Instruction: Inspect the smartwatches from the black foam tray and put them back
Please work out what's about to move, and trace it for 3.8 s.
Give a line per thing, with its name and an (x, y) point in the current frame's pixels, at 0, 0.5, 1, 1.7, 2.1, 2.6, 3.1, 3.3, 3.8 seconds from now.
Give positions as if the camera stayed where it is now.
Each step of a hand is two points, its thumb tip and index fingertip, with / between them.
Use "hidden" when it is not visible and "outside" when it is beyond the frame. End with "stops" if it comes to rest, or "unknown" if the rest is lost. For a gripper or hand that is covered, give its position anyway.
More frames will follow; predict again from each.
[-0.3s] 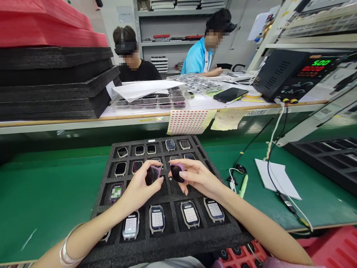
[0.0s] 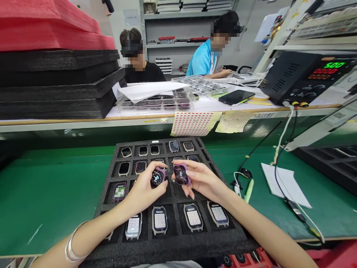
purple smartwatch: (181, 175) (180, 177) (180, 178) (180, 178) (179, 179) (182, 175) (183, 177) (183, 178) (181, 184)
left hand: (164, 180)/(167, 167) (161, 181)/(165, 169) (161, 182)/(165, 170) (161, 183)/(166, 173) (161, 183)/(165, 172) (162, 179)/(164, 163) (162, 182)/(166, 165) (162, 180)/(166, 165) (164, 172)/(166, 164)
right hand: (186, 172)/(174, 161) (185, 177)/(173, 166) (184, 177)/(172, 167) (183, 177)/(172, 166) (182, 177)/(170, 165) (184, 175)/(175, 163) (182, 176)/(174, 160) (182, 179)/(174, 160) (184, 194)/(174, 173)

